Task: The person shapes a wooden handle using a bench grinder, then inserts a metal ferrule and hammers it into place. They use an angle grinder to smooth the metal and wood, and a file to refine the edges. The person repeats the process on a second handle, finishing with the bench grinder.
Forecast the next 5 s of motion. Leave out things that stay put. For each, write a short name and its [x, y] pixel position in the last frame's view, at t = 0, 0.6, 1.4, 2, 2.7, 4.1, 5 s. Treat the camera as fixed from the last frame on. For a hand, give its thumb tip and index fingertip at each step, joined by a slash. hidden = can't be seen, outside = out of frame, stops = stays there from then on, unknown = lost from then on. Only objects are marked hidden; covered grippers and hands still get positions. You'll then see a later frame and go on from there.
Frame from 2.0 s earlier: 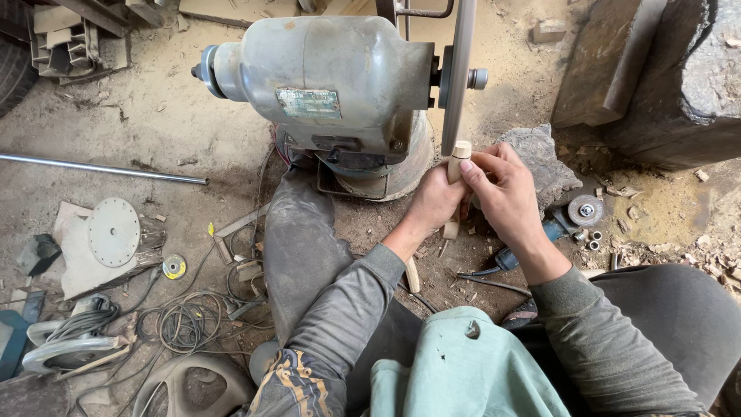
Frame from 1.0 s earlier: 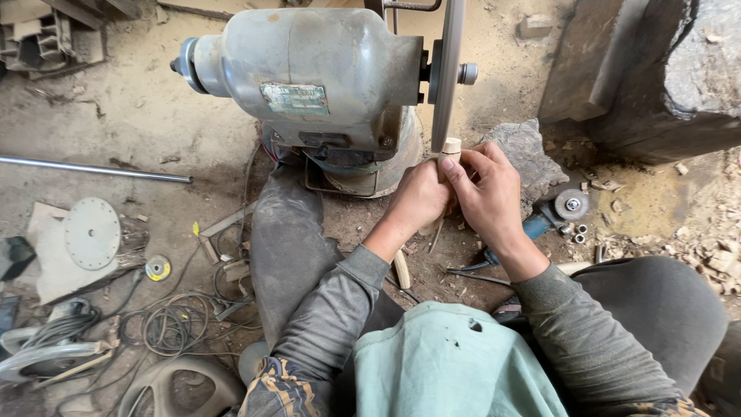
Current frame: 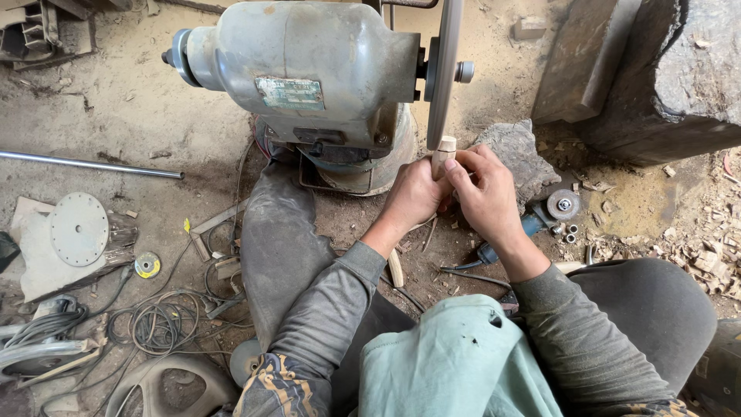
left hand: [466, 166]/[449, 183] [463, 165]/[451, 170] [459, 163]/[454, 173] [457, 168]/[453, 176] [466, 168]/[455, 169] [465, 171]/[454, 179] [464, 170]/[453, 184]

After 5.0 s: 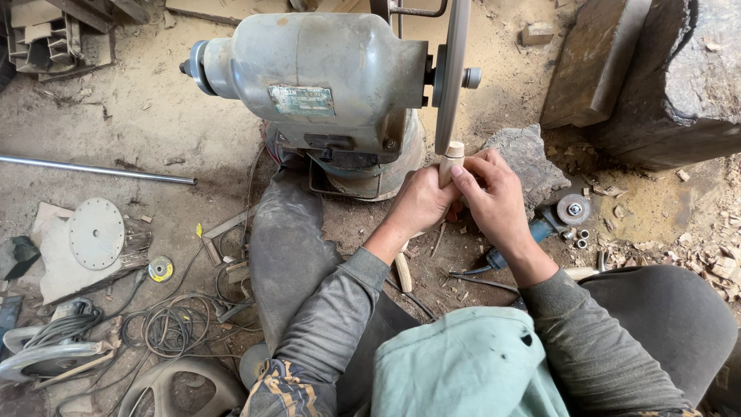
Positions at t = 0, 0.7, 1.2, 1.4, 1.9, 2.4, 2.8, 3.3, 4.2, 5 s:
left hand: [470, 175]/[459, 189] [462, 180]/[456, 175] [467, 172]/[457, 171] [467, 174]/[458, 168] [464, 177]/[455, 180] [467, 176]/[456, 171] [469, 175]/[457, 175] [470, 175]/[459, 175] [468, 172]/[456, 181] [460, 173]/[461, 181]

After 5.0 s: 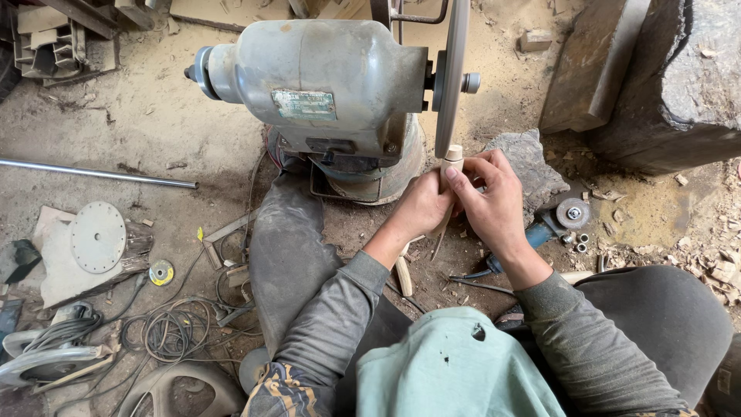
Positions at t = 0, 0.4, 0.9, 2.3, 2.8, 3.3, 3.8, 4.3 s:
right hand: [448, 171]/[456, 164] [453, 173]/[453, 166] [452, 173]/[459, 170] [446, 174]/[460, 166] [455, 175]/[458, 162] [449, 173]/[459, 166] [449, 176]/[463, 166] [477, 199]/[446, 198]

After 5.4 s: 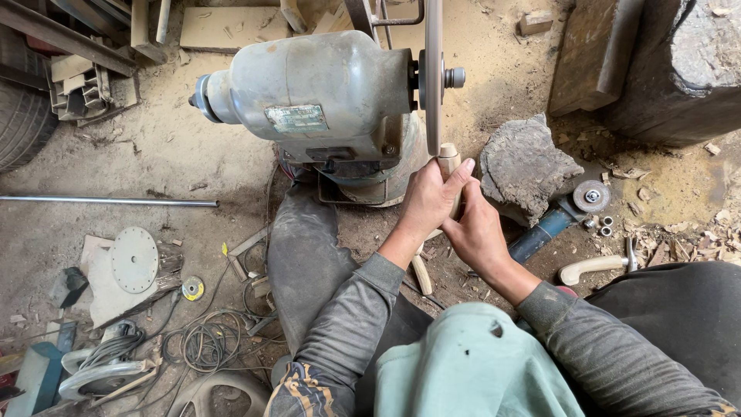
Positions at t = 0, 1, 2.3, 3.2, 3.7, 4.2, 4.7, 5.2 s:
left hand: [471, 162]/[458, 172] [465, 161]/[468, 175] [463, 161]/[465, 172] [461, 161]/[465, 171] [463, 161]/[468, 172] [461, 164]/[463, 172] [464, 164]/[460, 177] [478, 178]/[472, 182]
right hand: [435, 207]/[456, 184] [442, 214]/[453, 185] [456, 214]/[455, 192] [455, 205]/[451, 202] [444, 208]/[454, 178] [436, 210]/[449, 196] [433, 212]/[453, 194] [464, 234]/[479, 202]

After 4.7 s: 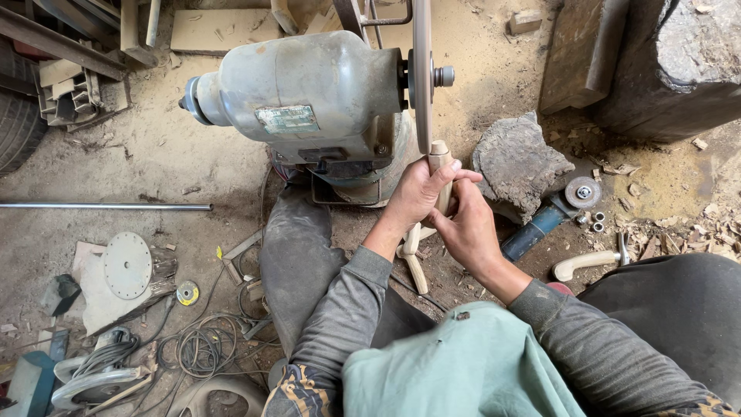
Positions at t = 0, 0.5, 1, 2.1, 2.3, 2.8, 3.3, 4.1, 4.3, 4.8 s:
wooden handle: [442, 188] [449, 179] [485, 198] [480, 242] [476, 242] [483, 245] [475, 243] [477, 267] [484, 274] [549, 213]
metal ferrule: hidden outside outside [488, 255] [488, 251] [491, 252] [482, 255] [450, 278] [435, 270] hidden
left hand: [458, 162]/[454, 175] [472, 176]/[466, 180] [508, 201]/[491, 189] [492, 252]/[472, 229] [490, 253]/[469, 227] [480, 246]/[463, 234] [490, 260]/[479, 229] [445, 282]/[490, 230] [389, 227]/[455, 207] [420, 202]/[417, 215]
right hand: [428, 210]/[448, 193] [459, 232]/[473, 200] [735, 53]/outside [516, 255]/[512, 227] [516, 257]/[516, 228] [515, 254]/[513, 228] [508, 256]/[509, 224] [476, 281]/[488, 252] [486, 292]/[493, 261] [558, 247]/[573, 227]

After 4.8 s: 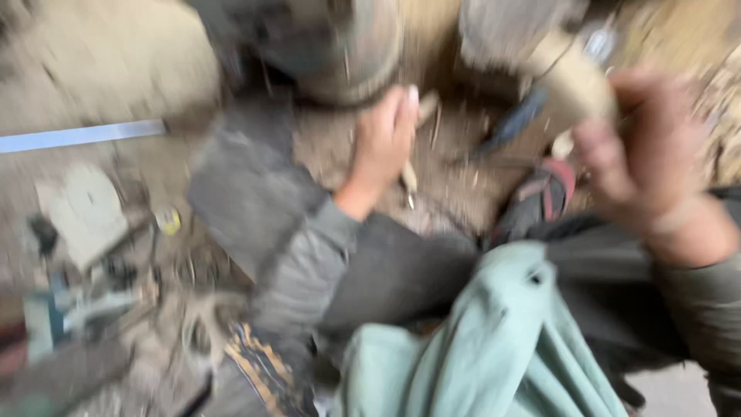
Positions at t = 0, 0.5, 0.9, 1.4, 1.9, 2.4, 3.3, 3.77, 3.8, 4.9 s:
wooden handle: [579, 83] [475, 319] [469, 310] [482, 161] [469, 181] [485, 177] [444, 68] [430, 53] [429, 53] [423, 51]
metal ferrule: hidden hidden hidden [405, 140] [418, 151] [432, 150] [416, 82] hidden hidden hidden
left hand: [413, 97]/[410, 115] [382, 224]/[378, 224] [379, 217]/[372, 218] [389, 125]/[398, 145] [403, 136]/[422, 132] [422, 137]/[437, 138] [458, 61]/[449, 63] [441, 34]/[434, 50] [442, 34]/[434, 51] [432, 26]/[429, 39]
right hand: [589, 128]/[609, 100] [493, 343]/[467, 315] [484, 329]/[473, 309] [477, 184]/[490, 152] [466, 204]/[474, 167] [488, 193]/[483, 169] [445, 89]/[460, 57] [432, 80]/[438, 18] [431, 80]/[435, 19] [427, 82]/[432, 24]

